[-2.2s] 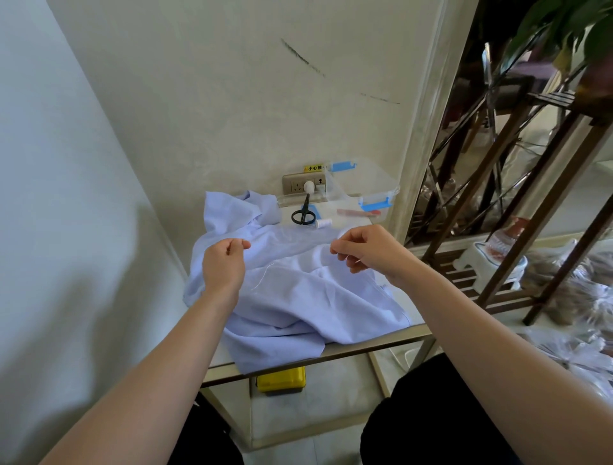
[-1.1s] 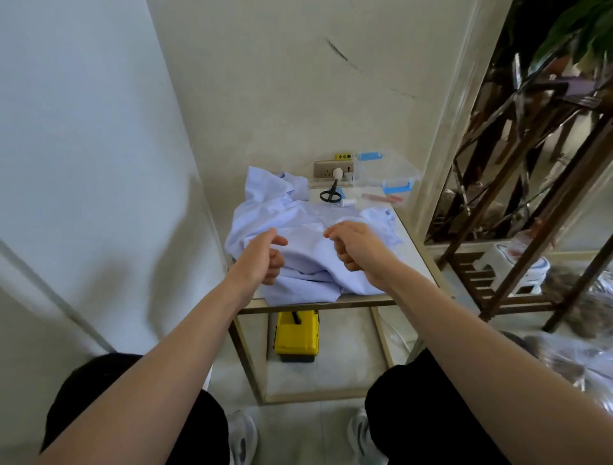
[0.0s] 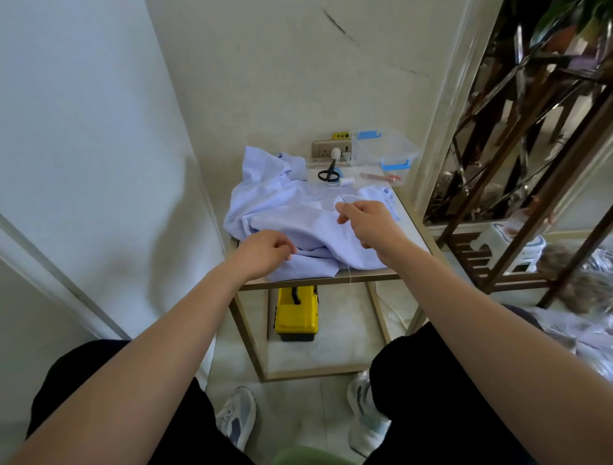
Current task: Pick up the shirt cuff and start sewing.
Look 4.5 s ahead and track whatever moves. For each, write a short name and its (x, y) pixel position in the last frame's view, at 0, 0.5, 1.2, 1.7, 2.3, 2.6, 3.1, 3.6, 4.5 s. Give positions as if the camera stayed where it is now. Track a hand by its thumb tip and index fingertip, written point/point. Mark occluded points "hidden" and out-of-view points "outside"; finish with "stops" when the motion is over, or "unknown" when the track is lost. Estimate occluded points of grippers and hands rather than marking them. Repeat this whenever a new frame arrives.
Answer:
light blue shirt: (297, 221) (297, 221) (306, 227) (309, 227) (307, 228) (310, 224) (314, 214) (317, 209) (312, 209)
sewing needle with white thread: (342, 201) (357, 200) (375, 216) (380, 208) (393, 208) (394, 197) (397, 163) (396, 154) (388, 161)
left hand: (284, 247)/(295, 255) (294, 216)/(309, 223) (317, 223)/(324, 218) (346, 215)/(335, 217) (357, 199)/(355, 205) (362, 197)/(364, 194) (368, 169)/(371, 171) (378, 161)/(380, 166) (364, 173)/(365, 172)
right hand: (339, 204)/(341, 221) (349, 209)/(354, 222) (361, 219)/(369, 213) (363, 214)/(368, 216) (377, 216)/(383, 217) (378, 204)/(383, 206) (384, 174)/(381, 182) (381, 167)/(382, 176) (367, 174)/(371, 176)

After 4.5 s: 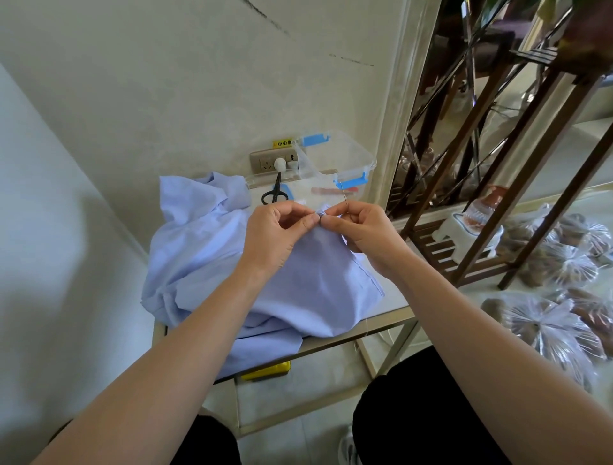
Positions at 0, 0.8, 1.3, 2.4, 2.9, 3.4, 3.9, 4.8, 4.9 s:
sewing needle with white thread: (345, 199) (304, 218) (298, 241) (289, 244) (290, 245) (291, 246) (290, 245) (359, 206) (382, 199)
left hand: (316, 217)/(317, 217) (287, 235)/(288, 237) (280, 239)/(282, 239) (280, 236)/(281, 240) (281, 239)/(282, 244) (286, 245)/(287, 249) (284, 240)/(285, 245) (296, 256)/(297, 259) (296, 255)/(296, 259)
right hand: (321, 219)/(326, 221) (294, 236)/(296, 238) (305, 237)/(294, 244) (301, 252)/(285, 240) (300, 251)/(283, 244) (294, 248)/(293, 257) (290, 242)/(293, 263) (364, 201)/(359, 206) (375, 199)/(372, 201)

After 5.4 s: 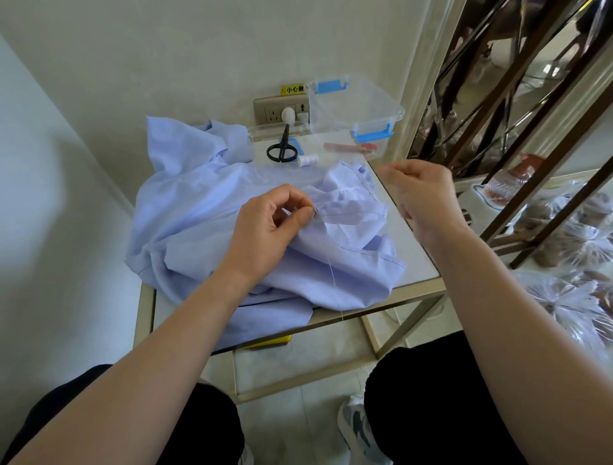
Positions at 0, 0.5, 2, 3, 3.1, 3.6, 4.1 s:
sewing needle with white thread: (385, 170) (369, 173) (342, 199) (334, 200) (336, 201) (331, 205) (324, 214)
right hand: (382, 173)/(378, 169) (366, 173)/(367, 178) (335, 197)/(339, 203) (340, 198)/(334, 200) (346, 201)/(335, 203) (340, 202)/(332, 207) (319, 216)/(332, 215)

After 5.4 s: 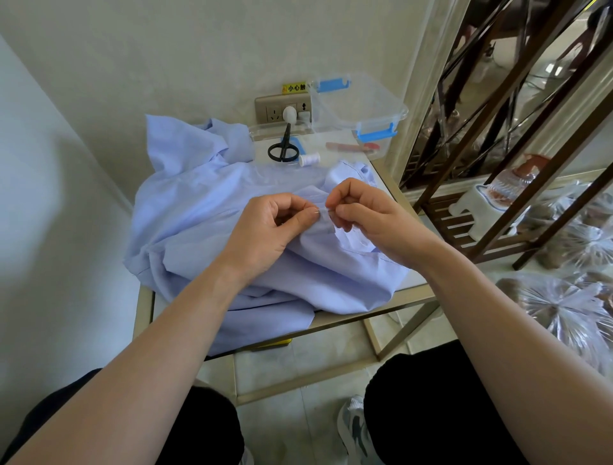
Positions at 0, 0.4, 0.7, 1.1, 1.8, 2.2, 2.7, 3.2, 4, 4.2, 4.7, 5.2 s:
sewing needle with white thread: (325, 210) (315, 213) (317, 209) (307, 218) (312, 206) (327, 290) (314, 232) (329, 199) (330, 215) (340, 225) (348, 194) (361, 193)
left hand: (316, 211)/(320, 216) (317, 214)/(321, 219) (315, 210)/(319, 218) (311, 207)/(311, 220) (303, 201)/(306, 207) (299, 198)/(299, 207) (299, 199)/(300, 207) (308, 201)/(310, 208) (307, 201)/(309, 206) (306, 201)/(308, 205) (317, 208)/(318, 212) (322, 207)/(323, 212)
right hand: (337, 212)/(327, 210) (329, 212)/(327, 219) (328, 207)/(324, 201) (309, 212)/(313, 212) (305, 206)/(320, 213) (326, 297)/(333, 295) (308, 237)/(318, 242) (311, 206)/(322, 216) (313, 234)/(323, 238) (322, 248)/(331, 251) (325, 205)/(329, 209) (337, 206)/(340, 211)

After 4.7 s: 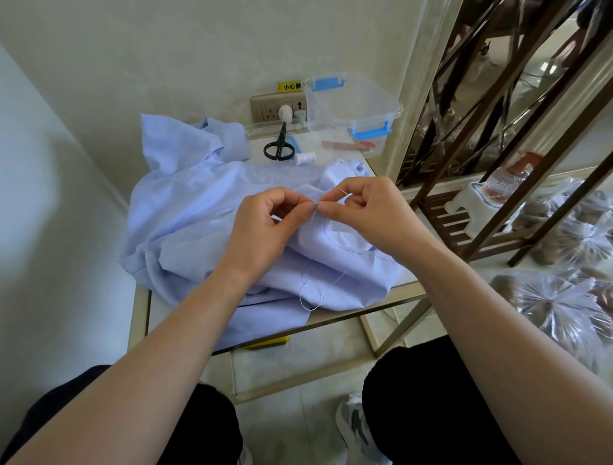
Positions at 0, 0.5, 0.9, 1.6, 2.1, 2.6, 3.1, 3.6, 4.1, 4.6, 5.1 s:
sewing needle with white thread: (343, 192) (355, 190) (345, 192) (330, 208) (328, 210) (330, 215) (330, 212) (330, 213) (331, 212) (325, 209) (326, 202)
left hand: (312, 205)/(313, 210) (317, 204)/(318, 209) (316, 202)/(319, 207) (314, 202)/(319, 205) (316, 205)/(321, 208) (325, 211)/(318, 217) (319, 210)/(319, 214) (321, 212)/(324, 217) (320, 215)/(325, 220) (324, 214)/(327, 222) (317, 207)/(319, 212)
right hand: (320, 203)/(324, 206) (332, 204)/(335, 209) (363, 199)/(343, 194) (343, 206)/(326, 205) (341, 209)/(327, 210) (342, 218)/(332, 220) (339, 214)/(332, 216) (343, 214)/(334, 217) (340, 216)/(335, 218) (332, 212)/(333, 217) (338, 207)/(338, 213)

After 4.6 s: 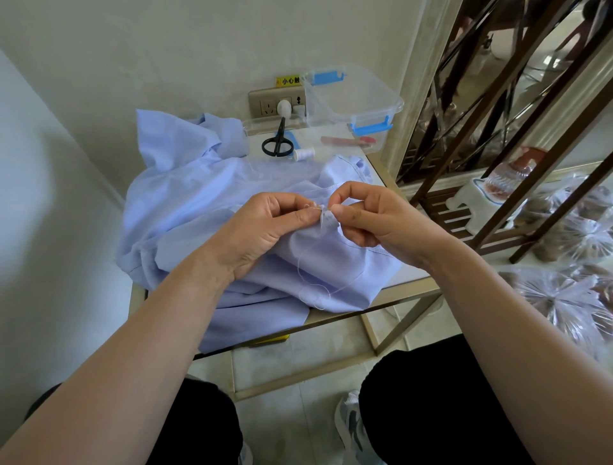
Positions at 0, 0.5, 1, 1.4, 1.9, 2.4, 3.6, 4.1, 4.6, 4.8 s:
sewing needle with white thread: (324, 207) (325, 200) (305, 206) (311, 207) (320, 216) (330, 189) (329, 194) (337, 189) (320, 229) (329, 239)
left hand: (322, 212)/(325, 221) (316, 205)/(317, 211) (319, 207)/(322, 213) (317, 206)/(316, 219) (297, 188)/(297, 200) (311, 193)/(314, 202) (313, 195)/(316, 201) (309, 191)/(311, 200) stops
right hand: (331, 210)/(332, 215) (337, 205)/(337, 211) (329, 206)/(326, 205) (314, 202)/(316, 204) (326, 227)/(326, 229) (318, 196)/(326, 202) (320, 202)/(327, 211) (329, 194)/(342, 208) (310, 239)/(319, 240) (318, 255)/(327, 254)

